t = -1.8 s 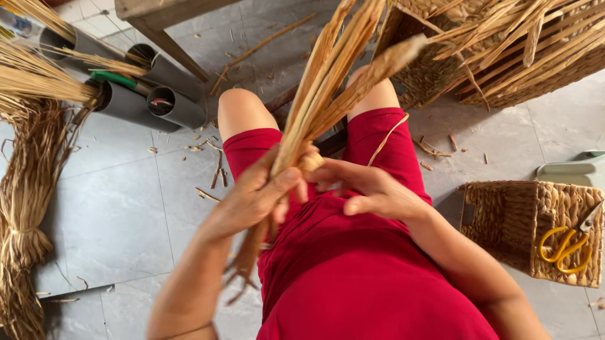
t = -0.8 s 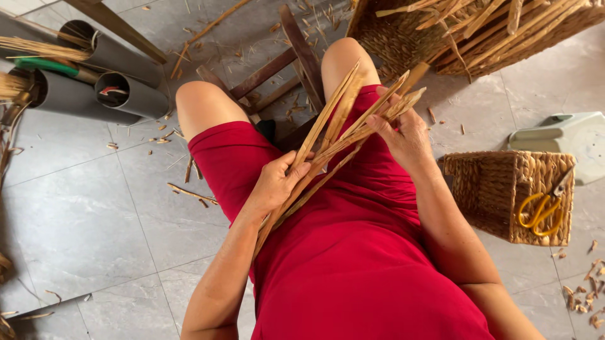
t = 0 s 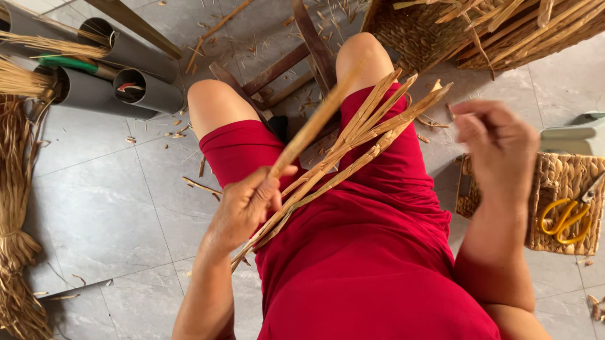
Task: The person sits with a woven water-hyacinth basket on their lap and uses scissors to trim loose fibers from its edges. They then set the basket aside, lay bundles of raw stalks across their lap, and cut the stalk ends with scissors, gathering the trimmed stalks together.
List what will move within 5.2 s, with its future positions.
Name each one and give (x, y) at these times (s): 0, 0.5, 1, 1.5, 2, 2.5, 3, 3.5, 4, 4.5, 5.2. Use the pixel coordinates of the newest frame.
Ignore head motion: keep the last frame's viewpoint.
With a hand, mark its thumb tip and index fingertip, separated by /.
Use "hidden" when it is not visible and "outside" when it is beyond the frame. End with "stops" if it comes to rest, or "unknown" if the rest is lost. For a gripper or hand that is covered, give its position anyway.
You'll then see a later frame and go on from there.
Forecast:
yellow-handled scissors: (572, 212) (572, 212) (572, 212) (570, 205) (469, 201) (415, 187) (455, 176) (428, 180) (421, 157) (435, 158) (436, 161)
small bunch of dried stalks: (307, 173) (315, 168) (328, 162) (329, 163) (322, 163) (331, 162) (325, 163) (319, 160) (317, 165) (312, 168) (313, 170)
left hand: (275, 178)/(291, 170) (249, 208)/(254, 183) (289, 171)/(293, 154) (285, 162)/(293, 149) (310, 163)/(309, 145) (337, 164)/(339, 144) (348, 130)/(335, 127) (348, 132)/(341, 133) (346, 147)/(341, 142) (354, 153)/(341, 140) (349, 162)/(344, 145)
right hand: (448, 119)/(451, 108) (384, 127)/(377, 123) (516, 155)/(516, 143) (556, 214)/(590, 208) (461, 214)/(467, 166) (394, 208)/(408, 161) (430, 192)/(442, 156) (405, 192)/(424, 154) (398, 179)/(412, 134) (412, 166)/(421, 144) (411, 177)/(426, 143)

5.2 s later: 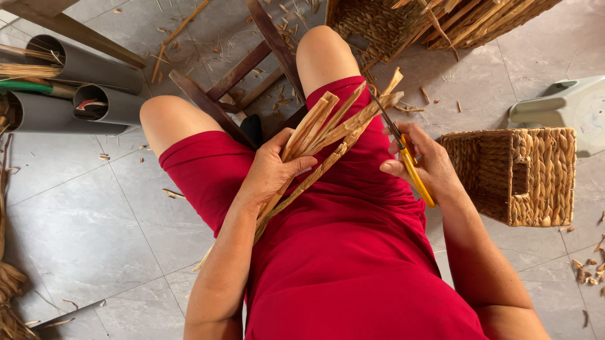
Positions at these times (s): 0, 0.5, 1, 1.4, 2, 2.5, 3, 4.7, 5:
yellow-handled scissors: (404, 149) (407, 153) (392, 154) (430, 146) (421, 155) (378, 174) (349, 135) hidden hidden
small bunch of dried stalks: (282, 172) (279, 171) (281, 171) (289, 179) (273, 175) (257, 174) (252, 178) (197, 188) (195, 189)
single long twisted stalk: (307, 181) (307, 181) (307, 181) (309, 178) (301, 162) (276, 146) (270, 155) hidden hidden
left hand: (317, 160)/(311, 143) (304, 154)/(305, 145) (305, 160)/(308, 160) (322, 168)/(314, 152) (292, 170)/(296, 162) (267, 151)/(274, 148) (263, 159)/(272, 155) (203, 165)/(210, 163) (199, 165)/(205, 163)
right hand: (380, 168)/(393, 131) (386, 168)/(390, 138) (369, 170)/(378, 143) (412, 150)/(413, 137) (402, 164)/(404, 142) (367, 195)/(366, 157) (336, 147)/(332, 124) unknown

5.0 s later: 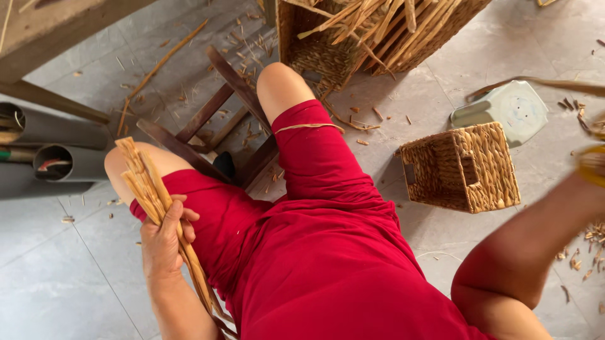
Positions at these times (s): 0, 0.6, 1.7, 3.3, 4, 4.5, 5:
yellow-handled scissors: hidden (322, 121) (258, 161) (255, 79) (252, 82) (248, 88) (248, 88)
small bunch of dried stalks: (175, 227) (147, 207) (130, 212) (142, 187) (204, 192) (204, 194) (201, 184)
dark red wooden stool: (210, 121) (210, 121) (216, 127) (220, 97) (220, 107) stops
left hand: (176, 203)/(182, 200) (120, 180)/(146, 172) (80, 186)/(92, 170) (108, 151)/(124, 141) (205, 146)/(198, 151) (206, 161)/(196, 166) (195, 153)/(200, 150)

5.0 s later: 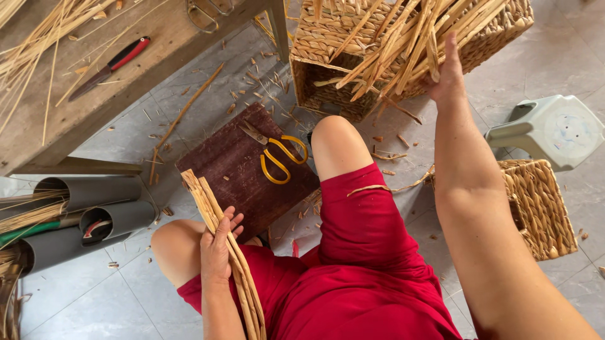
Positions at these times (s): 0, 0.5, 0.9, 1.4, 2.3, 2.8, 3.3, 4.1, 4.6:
yellow-handled scissors: (273, 150) (273, 150) (273, 150) (273, 150) (273, 150) (273, 150) (272, 140) (433, 115) (481, 235)
small bunch of dried stalks: (232, 247) (233, 242) (236, 237) (238, 238) outside (242, 256) (255, 271) (230, 290) (261, 267)
large bundle of dried stalks: (421, 40) (411, 40) (402, 23) (432, 21) (290, 240) (291, 278) stops
left hand: (224, 218)/(228, 210) (230, 215)/(238, 208) (235, 213)/(244, 209) (234, 211)/(241, 207) outside (252, 253)/(246, 240) (266, 270)/(263, 257) (243, 277)/(246, 266) (279, 246)/(276, 242)
right hand: (452, 22)/(453, 40) outside outside outside (271, 272)/(223, 277) (268, 218)/(255, 196) (272, 159)/(264, 138) (440, 158)/(404, 119) (524, 261)/(484, 234)

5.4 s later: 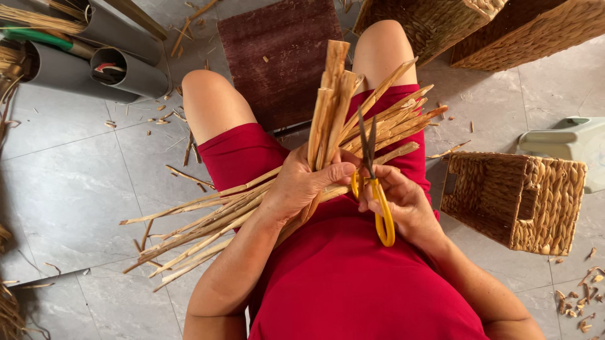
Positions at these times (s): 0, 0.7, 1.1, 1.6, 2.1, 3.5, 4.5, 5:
yellow-handled scissors: (372, 184) (436, 165) (428, 181) (430, 180) (451, 172) (441, 150) (414, 191) (422, 184)
small bunch of dried stalks: (319, 151) (298, 141) (296, 151) (316, 169) (305, 147) (320, 155) (302, 152) (315, 171)
left hand: (349, 168)/(342, 163) (327, 134)/(316, 126) (325, 152)/(322, 139) (346, 172)/(342, 152) (335, 141)/(320, 136) (343, 155)/(335, 137) (334, 153)/(325, 136) (345, 179)/(332, 153)
right hand: (371, 203)/(365, 174) (443, 184)/(442, 170) (405, 195)/(431, 141) (409, 211)/(417, 156) (430, 186)/(435, 149) (413, 161)/(435, 124) (391, 209)/(405, 169) (400, 190)/(403, 167)

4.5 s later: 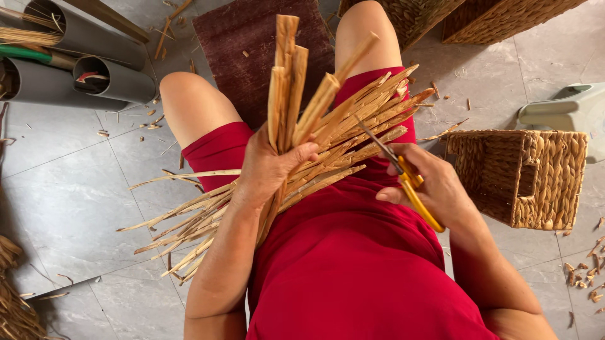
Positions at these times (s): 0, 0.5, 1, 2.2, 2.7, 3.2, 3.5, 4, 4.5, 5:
yellow-handled scissors: (403, 177) (410, 168) (407, 164) (443, 141) (407, 178) (419, 171) (396, 178) (427, 161) (424, 158) (416, 147)
small bunch of dried stalks: (282, 146) (298, 164) (300, 168) (307, 169) (279, 155) (272, 157) (285, 165) (285, 155) (286, 121) (276, 134)
left hand: (314, 145)/(305, 127) (329, 170)/(315, 144) (328, 170)/(316, 147) (319, 182)/(304, 160) (304, 163)/(295, 149) (298, 162)/(288, 144) (312, 169)/(302, 145) (303, 154)/(297, 148) (310, 124)/(302, 111) (308, 136)/(299, 123)
right hand: (379, 197)/(392, 154) (387, 176)/(390, 152) (384, 180)/(387, 145) (421, 155)/(439, 110) (389, 206)/(398, 151) (398, 196)/(409, 144) (380, 206)/(387, 151) (416, 170)/(409, 144) (403, 181)/(418, 131) (397, 173)/(409, 124)

